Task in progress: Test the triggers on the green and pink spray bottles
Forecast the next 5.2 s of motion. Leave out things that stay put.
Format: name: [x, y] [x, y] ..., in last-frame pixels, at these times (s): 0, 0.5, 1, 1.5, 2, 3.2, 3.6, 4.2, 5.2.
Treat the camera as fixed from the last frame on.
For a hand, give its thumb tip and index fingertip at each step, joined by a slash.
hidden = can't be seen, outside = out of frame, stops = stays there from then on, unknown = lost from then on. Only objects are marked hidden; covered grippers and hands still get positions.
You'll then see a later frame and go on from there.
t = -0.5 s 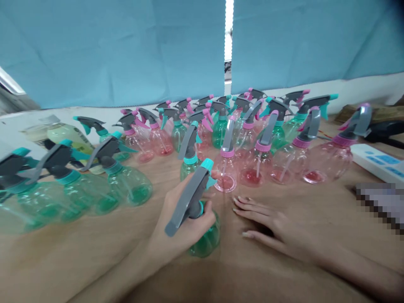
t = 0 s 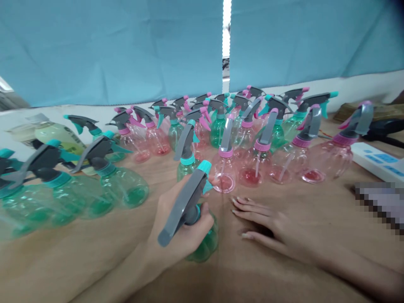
left hand: [203, 203]/[206, 199] [202, 204]/[211, 196] [206, 202]/[208, 190] [207, 202]/[215, 189] [207, 204]/[212, 178] [203, 204]/[207, 197] unknown

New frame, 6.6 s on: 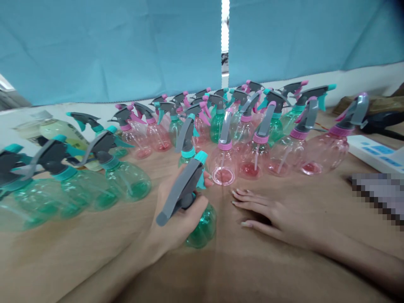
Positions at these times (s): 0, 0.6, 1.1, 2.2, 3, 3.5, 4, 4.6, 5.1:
green spray bottle with grey and teal trigger head: [196, 213] [196, 213] [196, 213] [196, 213] [194, 214] [193, 216] [187, 217] [162, 212] [154, 182]
left hand: [201, 194]/[213, 182] [202, 192]/[209, 176] [204, 192]/[211, 176] [199, 196]/[212, 177] [199, 195]/[198, 197] [203, 190]/[208, 183] [209, 198]/[204, 188] [143, 231]/[152, 211] [156, 240]/[156, 216]
right hand: [246, 226]/[232, 201] [246, 225]/[232, 202] [246, 226]/[232, 201] [245, 226]/[232, 201] [245, 227]/[232, 202] [241, 230]/[227, 203] [190, 251]/[192, 204] [167, 232]/[169, 190] [157, 200]/[164, 169]

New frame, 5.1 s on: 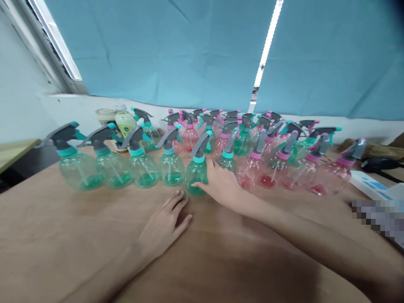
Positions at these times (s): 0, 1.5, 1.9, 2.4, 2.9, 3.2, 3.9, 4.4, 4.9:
green spray bottle with grey and teal trigger head: [227, 162] [225, 165] [225, 165] [233, 178] [242, 206] [243, 210] [247, 201] stops
left hand: [190, 216]/[187, 199] [223, 256]/[217, 209] [240, 284]/[233, 223] [243, 261]/[246, 239] [258, 198]/[242, 166] [265, 186]/[258, 177] [254, 182]/[255, 182] stops
right hand: [196, 184]/[204, 162] [221, 171]/[233, 148] [218, 168]/[230, 151] [227, 187]/[236, 165] [235, 226]/[238, 191] [235, 248]/[236, 198] [254, 235]/[242, 199] [258, 235]/[243, 199] [256, 226]/[243, 199]

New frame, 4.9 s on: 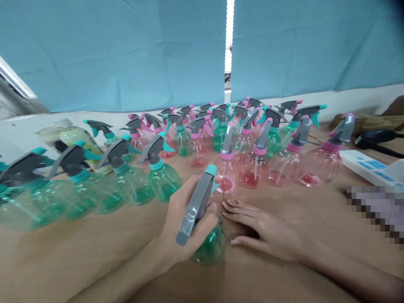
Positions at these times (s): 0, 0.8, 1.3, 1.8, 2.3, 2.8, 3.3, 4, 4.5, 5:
left hand: [213, 206]/[214, 200] [214, 202]/[217, 195] [213, 203]/[217, 195] [212, 209]/[208, 209] [210, 212]/[209, 208] [213, 205]/[214, 201] [213, 204]/[212, 205] [212, 204]/[214, 200] [214, 206]/[215, 199] [213, 208]/[218, 197]

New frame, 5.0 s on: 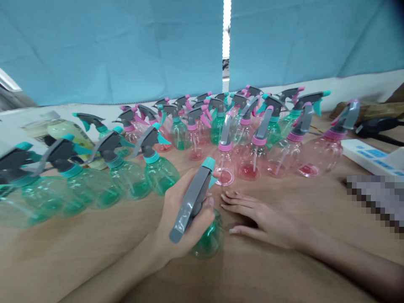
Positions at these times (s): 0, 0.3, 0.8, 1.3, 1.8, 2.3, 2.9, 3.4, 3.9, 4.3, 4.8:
left hand: [209, 201]/[215, 190] [207, 205]/[207, 199] [209, 200]/[206, 199] [207, 204]/[217, 189] [207, 206]/[219, 189] [209, 205]/[224, 179] [208, 204]/[221, 184] [206, 201]/[217, 191] unknown

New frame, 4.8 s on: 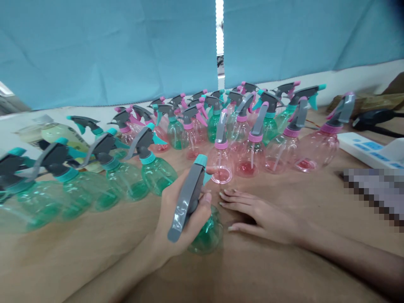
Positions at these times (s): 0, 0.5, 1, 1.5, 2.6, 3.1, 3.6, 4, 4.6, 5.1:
green spray bottle with grey and teal trigger head: [200, 219] [200, 219] [200, 221] [200, 222] hidden [194, 204] [189, 172] [188, 167] stops
left hand: [208, 196]/[215, 177] [208, 195]/[215, 180] [206, 200]/[208, 196] [205, 199]/[210, 195] unknown
right hand: [233, 231]/[218, 203] [233, 231]/[218, 202] [233, 231]/[218, 203] [232, 231]/[220, 203] [212, 260]/[206, 193] [187, 222]/[193, 188] [185, 184]/[190, 154] [184, 178]/[190, 155] [233, 170]/[232, 155] [210, 166]/[222, 144]

